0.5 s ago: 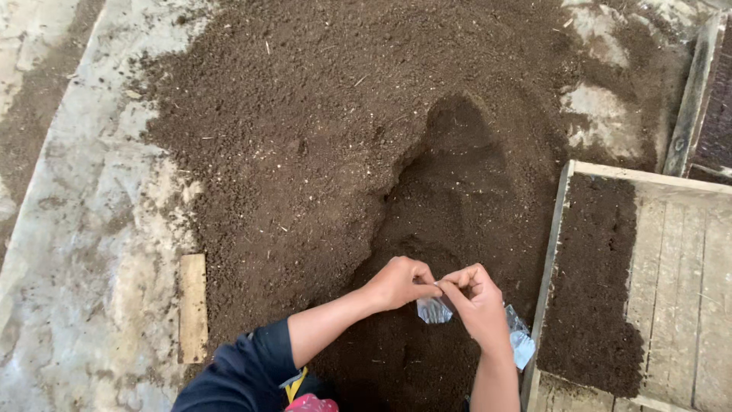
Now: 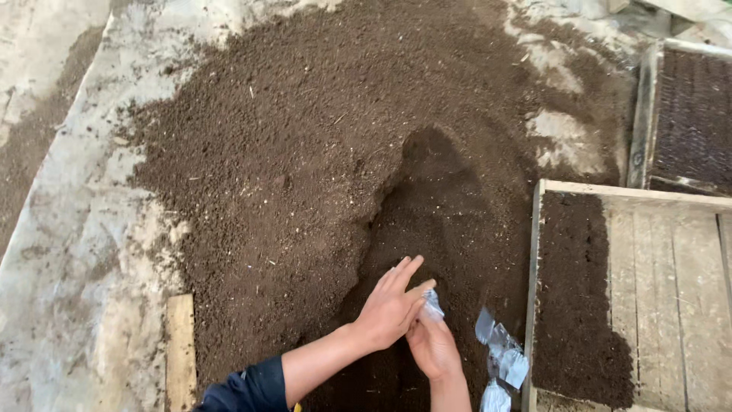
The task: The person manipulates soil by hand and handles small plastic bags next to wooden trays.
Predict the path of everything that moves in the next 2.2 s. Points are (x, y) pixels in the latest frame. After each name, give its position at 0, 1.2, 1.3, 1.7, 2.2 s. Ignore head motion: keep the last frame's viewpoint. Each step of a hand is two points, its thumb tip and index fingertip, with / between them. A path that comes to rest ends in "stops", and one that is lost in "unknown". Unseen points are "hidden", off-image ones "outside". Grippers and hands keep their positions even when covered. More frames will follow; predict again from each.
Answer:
small clear plastic bag: (431, 306) (389, 273) (386, 271) (389, 275) (394, 279)
left hand: (424, 299)/(432, 284) (391, 302)/(389, 299) (392, 305)/(394, 296) (390, 300)/(388, 295) (374, 302)/(386, 292)
right hand: (427, 305)/(422, 292) (426, 262)/(420, 253) (423, 260)/(417, 256) (431, 255)/(414, 252) (400, 218)/(391, 212)

